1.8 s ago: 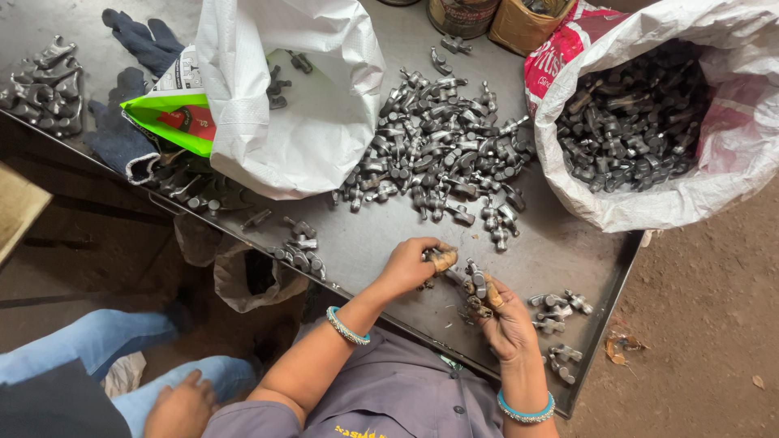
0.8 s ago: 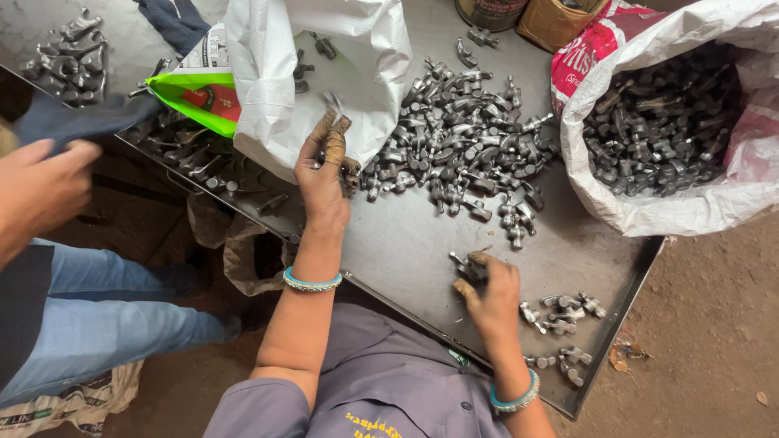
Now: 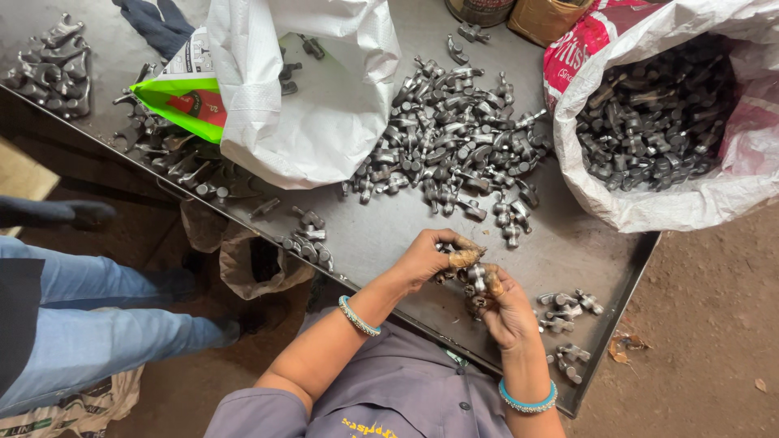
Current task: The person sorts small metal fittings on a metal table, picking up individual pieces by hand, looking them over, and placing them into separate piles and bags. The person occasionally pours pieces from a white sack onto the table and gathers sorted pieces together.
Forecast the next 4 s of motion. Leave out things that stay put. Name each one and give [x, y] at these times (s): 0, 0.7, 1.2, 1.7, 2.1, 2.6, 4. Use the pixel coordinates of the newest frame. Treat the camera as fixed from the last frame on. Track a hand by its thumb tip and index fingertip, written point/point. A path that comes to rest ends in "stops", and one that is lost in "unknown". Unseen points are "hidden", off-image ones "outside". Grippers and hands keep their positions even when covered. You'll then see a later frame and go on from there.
small metal rocker fitting: [476, 276] [473, 261] [368, 158] [308, 77] [308, 77] [308, 77] hidden
heap of small metal fittings: [453, 140] [453, 140] [453, 140] [453, 140] [463, 136] [463, 136] [466, 154]
left hand: [474, 255]/[477, 248] [466, 237]/[463, 242] [352, 131]/[365, 144] [354, 122]/[357, 117] [370, 214]/[332, 192] [383, 214]/[362, 185] [398, 199]/[369, 166]
right hand: [491, 276]/[482, 268] [495, 262]/[483, 261] [495, 236]/[483, 232] [447, 207]/[444, 196] [373, 194]/[383, 136] [390, 195]/[385, 154] [489, 306]/[495, 281]

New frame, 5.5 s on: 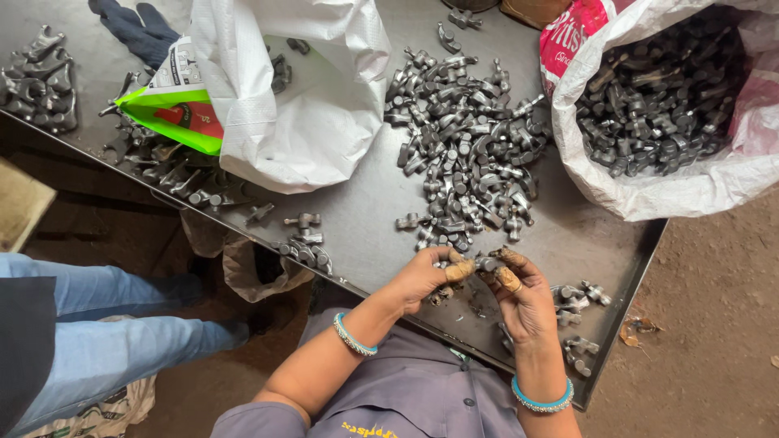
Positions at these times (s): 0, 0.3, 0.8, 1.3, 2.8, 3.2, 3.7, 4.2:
small metal rocker fitting: [484, 263] [483, 266] [386, 191] hidden hidden hidden hidden hidden
small metal rocker fitting: hidden hidden [497, 219] [491, 258] [481, 272] [412, 210] hidden hidden
small metal rocker fitting: hidden hidden hidden hidden hidden hidden [477, 265] [499, 255]
left hand: [469, 265]/[466, 267] [466, 263]/[471, 270] [380, 182]/[389, 183] [408, 206]/[418, 204] [468, 254]/[464, 259] [409, 196]/[414, 204] [425, 265]/[394, 200] [438, 248]/[412, 199]
right hand: [505, 273]/[506, 257] [503, 273]/[504, 257] [489, 238]/[500, 204] [487, 271]/[501, 252] [497, 281]/[495, 267] [464, 277]/[485, 251] [468, 274]/[487, 261] [509, 271]/[514, 255]

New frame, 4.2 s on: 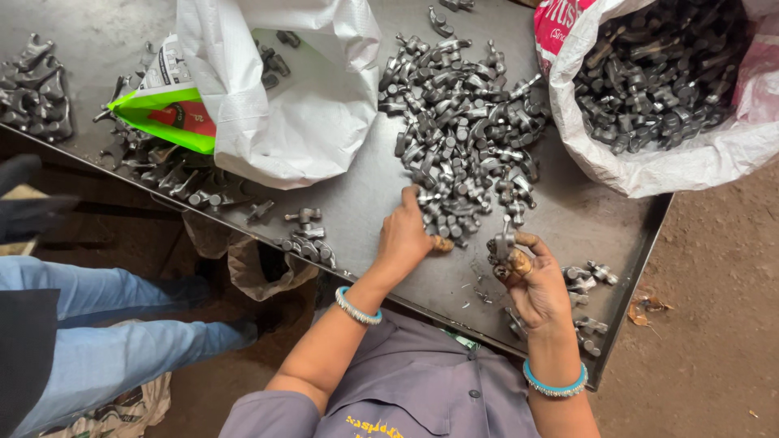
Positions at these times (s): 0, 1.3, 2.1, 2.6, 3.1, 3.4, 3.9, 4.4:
small metal rocker fitting: [503, 241] [369, 163] hidden hidden hidden hidden hidden hidden
small metal rocker fitting: hidden [479, 202] [484, 256] [490, 258] [448, 254] [408, 226] [426, 238] [444, 240]
small metal rocker fitting: hidden hidden hidden hidden hidden [480, 236] [489, 246] [488, 255]
left hand: [441, 237]/[413, 189] [386, 160]/[385, 144] [460, 247]/[458, 247] [464, 240]/[463, 241] [445, 229]/[453, 236] [433, 231]/[433, 215] [440, 250]/[439, 220] [472, 252]/[474, 232]
right hand: [513, 257]/[517, 240] [480, 215]/[463, 197] [506, 256]/[506, 247] [510, 252]/[504, 251] [461, 268]/[465, 254] [478, 253]/[467, 218] [488, 260]/[503, 247] [498, 267]/[508, 245]

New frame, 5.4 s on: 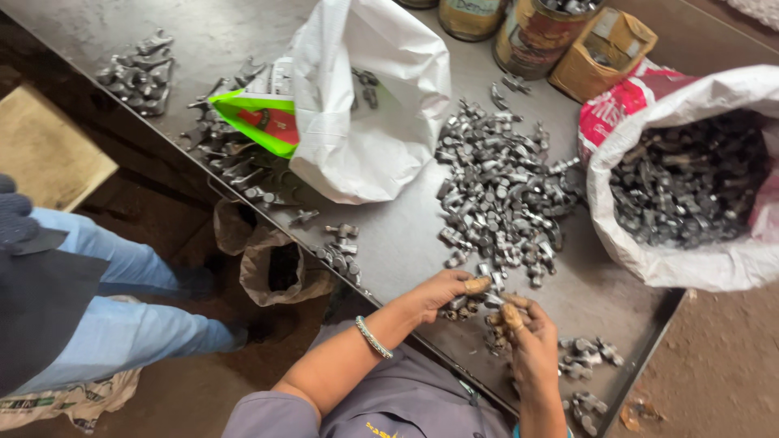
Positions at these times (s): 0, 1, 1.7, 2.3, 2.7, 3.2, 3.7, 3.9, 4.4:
small metal rocker fitting: [489, 297] [354, 125] hidden hidden hidden hidden hidden hidden hidden
small metal rocker fitting: hidden [496, 306] [501, 297] [500, 307] [470, 300] [455, 300] hidden hidden hidden
small metal rocker fitting: hidden hidden hidden hidden hidden [498, 264] [497, 309] [495, 309] [490, 315]
left hand: [484, 280]/[485, 289] [390, 182]/[404, 178] [481, 292]/[482, 291] [482, 294]/[488, 311] [473, 275]/[484, 294] [463, 274]/[468, 278] [484, 310]/[489, 304] [483, 311]/[490, 300] [480, 307]/[483, 312]
right hand: [505, 312]/[504, 300] [487, 318]/[504, 303] [522, 305]/[531, 294] [522, 313]/[519, 306] [488, 310]/[495, 298] [504, 273]/[519, 267] [504, 325]/[520, 320] [499, 324]/[520, 318] [512, 324]/[526, 313]

